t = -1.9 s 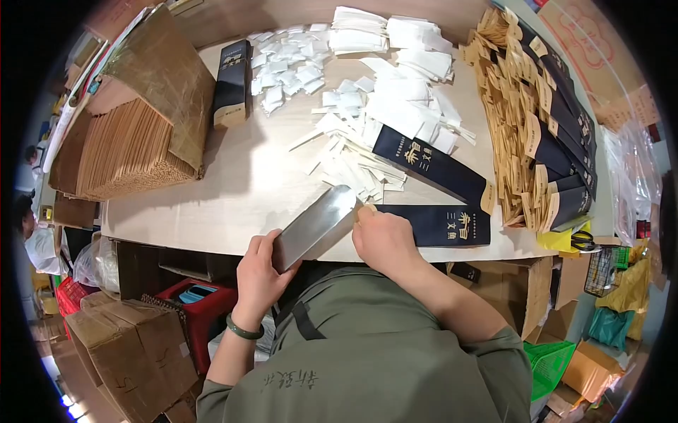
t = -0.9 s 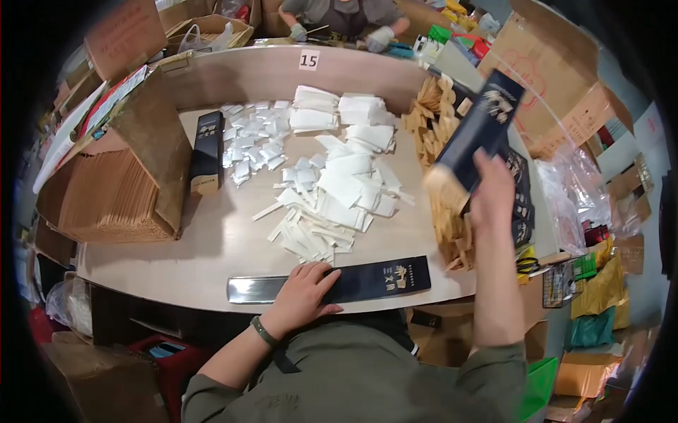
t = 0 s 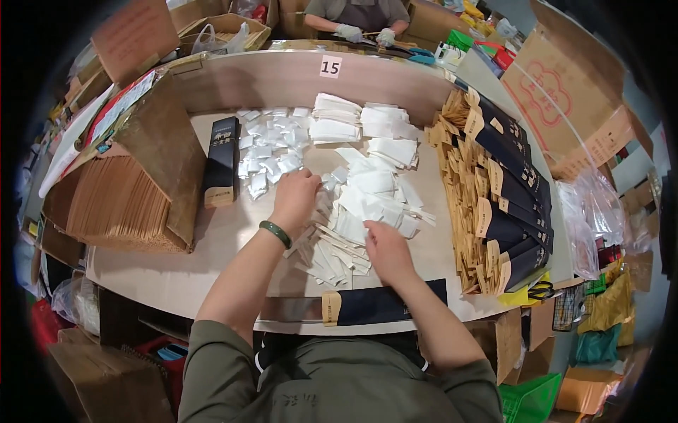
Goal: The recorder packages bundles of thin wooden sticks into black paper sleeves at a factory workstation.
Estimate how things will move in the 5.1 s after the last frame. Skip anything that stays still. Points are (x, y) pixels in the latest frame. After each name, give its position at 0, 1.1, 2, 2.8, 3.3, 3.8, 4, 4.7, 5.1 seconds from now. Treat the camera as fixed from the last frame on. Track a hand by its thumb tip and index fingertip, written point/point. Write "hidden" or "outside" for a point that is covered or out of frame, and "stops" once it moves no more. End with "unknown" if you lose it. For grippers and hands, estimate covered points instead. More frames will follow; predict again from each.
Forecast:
shiny metal scoop: (307, 309) (307, 309) (307, 309) (294, 298) (300, 267) (328, 296) (321, 304) (297, 327) (298, 331)
black paper sleeve: (381, 304) (381, 304) (389, 304) (392, 314) (497, 153) hidden hidden hidden hidden
black paper sleeve: hidden hidden hidden hidden (386, 311) (407, 307) (409, 308) (396, 314) (393, 316)
folded white napkin: (355, 225) (287, 303) (288, 304) hidden hidden hidden hidden hidden hidden
pair of wooden chopsticks: hidden (202, 247) (272, 306) hidden hidden hidden hidden hidden hidden
left hand: (317, 192)/(315, 184) (203, 270)/(191, 245) (217, 308)/(219, 306) (319, 318)/(311, 288) (294, 321)/(288, 304) (308, 332)/(300, 310) (299, 333)/(288, 307) (278, 355)/(267, 323) (278, 359)/(269, 327)
right hand: (366, 237)/(366, 231) (307, 309)/(309, 303) (338, 325)/(344, 311) (335, 325)/(332, 306) (457, 185)/(462, 176) (352, 321)/(366, 312) (353, 313)/(363, 312) (340, 333)/(349, 332) (336, 336)/(347, 334)

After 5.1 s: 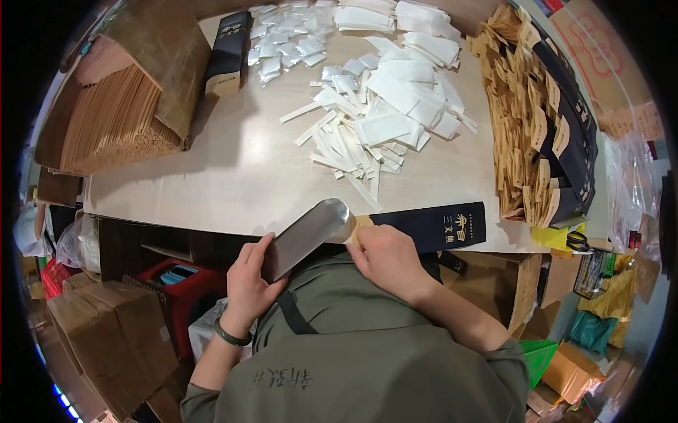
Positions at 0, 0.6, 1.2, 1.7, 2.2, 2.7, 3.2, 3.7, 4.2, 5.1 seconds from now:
shiny metal scoop: (306, 239) (303, 251) (305, 249) (308, 247) (316, 249) (313, 247) (301, 220) stops
folded white napkin: (382, 128) (382, 128) (382, 128) (382, 128) (382, 128) (382, 128) (382, 128) (382, 128) (382, 127) (292, 222)
thin white toothpick packet: hidden hidden hidden hidden hidden hidden (302, 113) (341, 89) hidden hidden
left hand: (282, 275)/(272, 235) (274, 290)/(270, 245) (275, 289)/(272, 244) (278, 288)/(277, 243) (279, 285)/(283, 240) (280, 278)/(281, 236) (301, 186)/(303, 151) (334, 104)/(326, 95) (319, 90)/(314, 78) (141, 105)/(136, 101)
right hand: (351, 249)/(365, 247) (354, 246)/(367, 247) (369, 244)/(380, 243) (359, 245)/(376, 246) (368, 237)/(373, 241) (364, 237)/(370, 240) (356, 203)/(368, 205) (386, 174)/(387, 169) (403, 155)/(407, 152) (321, 214)/(323, 209)

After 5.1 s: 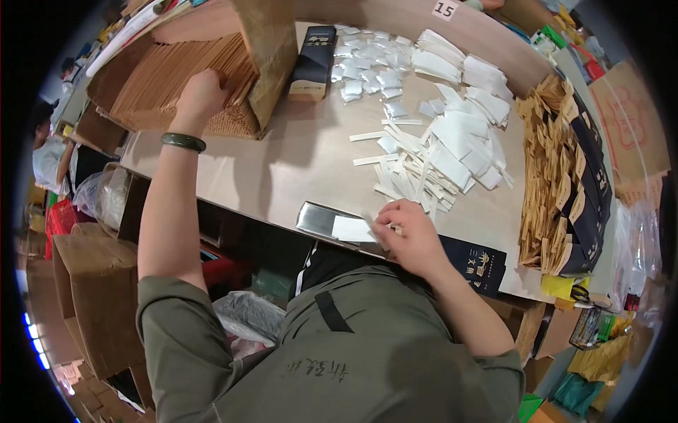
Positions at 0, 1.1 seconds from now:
folded white napkin: (355, 229) (376, 225)
pair of wooden chopsticks: (226, 78) (370, 222)
left hand: (229, 80)/(223, 75) (348, 224)/(357, 216)
right hand: (379, 229)/(381, 225) (391, 265)/(401, 244)

